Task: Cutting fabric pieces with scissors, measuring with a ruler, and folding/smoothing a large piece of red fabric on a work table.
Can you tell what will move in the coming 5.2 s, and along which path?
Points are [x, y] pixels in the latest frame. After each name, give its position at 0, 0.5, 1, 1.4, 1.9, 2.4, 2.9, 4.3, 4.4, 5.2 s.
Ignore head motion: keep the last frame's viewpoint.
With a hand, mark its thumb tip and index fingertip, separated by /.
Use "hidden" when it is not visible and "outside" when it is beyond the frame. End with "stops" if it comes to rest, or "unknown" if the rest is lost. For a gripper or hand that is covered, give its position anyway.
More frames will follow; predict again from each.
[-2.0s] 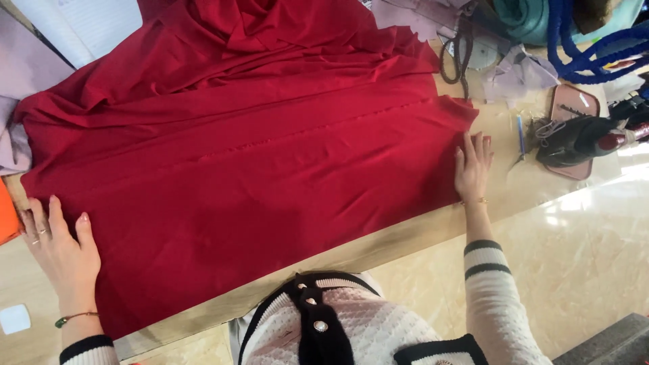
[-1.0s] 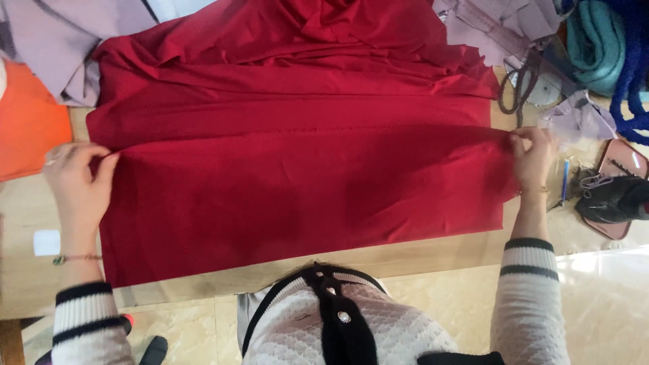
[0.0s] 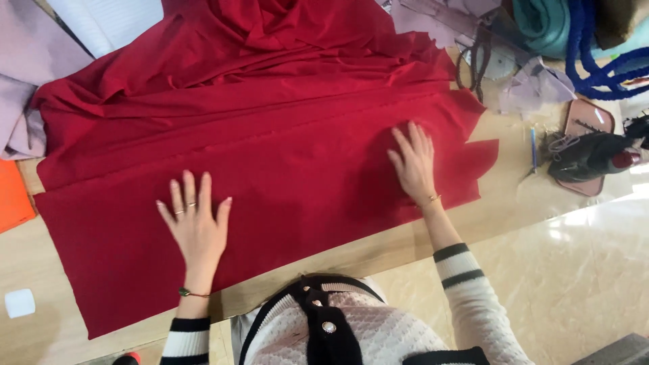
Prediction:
large red fabric: [264, 147] [271, 142] [283, 129] [277, 137] [270, 149] [267, 151] [268, 152] [262, 155] [265, 157] [260, 150]
left hand: [227, 201]/[204, 177] [154, 213]/[116, 196] [167, 246]/[129, 231] [131, 275]/[91, 266] [183, 204]/[154, 181] [95, 195]/[75, 175] [87, 200]/[69, 202] [177, 198]/[165, 175] [159, 193]/[143, 168] [147, 242]/[114, 225]
right hand: [391, 151]/[395, 129] [432, 149]/[441, 130] [423, 180]/[435, 161] [435, 183]/[450, 165] [397, 138]/[402, 115] [453, 113]/[456, 95] [456, 116]/[458, 110] [400, 135]/[404, 116] [407, 131]/[412, 112] [438, 175]/[451, 154]

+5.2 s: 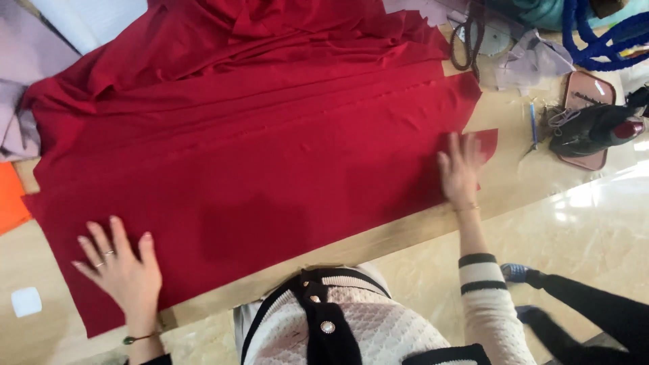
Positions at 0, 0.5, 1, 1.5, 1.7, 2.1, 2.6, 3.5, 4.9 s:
large red fabric: [259, 142] [291, 127] [275, 124] [266, 128] stops
white tailor's chalk: [26, 301] [26, 301] [26, 301] [48, 286] [255, 231] [408, 188] hidden hidden [419, 121]
clear triangular ruler: hidden hidden hidden hidden hidden [537, 79] [537, 79] [548, 72] [371, 133]
left hand: [150, 235]/[116, 220] [105, 300]/[69, 300] [66, 314]/[63, 322] [56, 284]/[45, 291] [249, 235]/[250, 231] [391, 205]/[391, 196] [443, 192]/[443, 160] [473, 203]/[477, 177] [310, 211]/[279, 194]
right hand: [440, 156]/[452, 134] [426, 173]/[437, 154] [422, 173]/[434, 155] [413, 176]/[421, 161] [333, 220]/[320, 198] [406, 185]/[397, 178] [563, 59]/[541, 71] [580, 65]/[605, 47] [404, 129]/[413, 107]

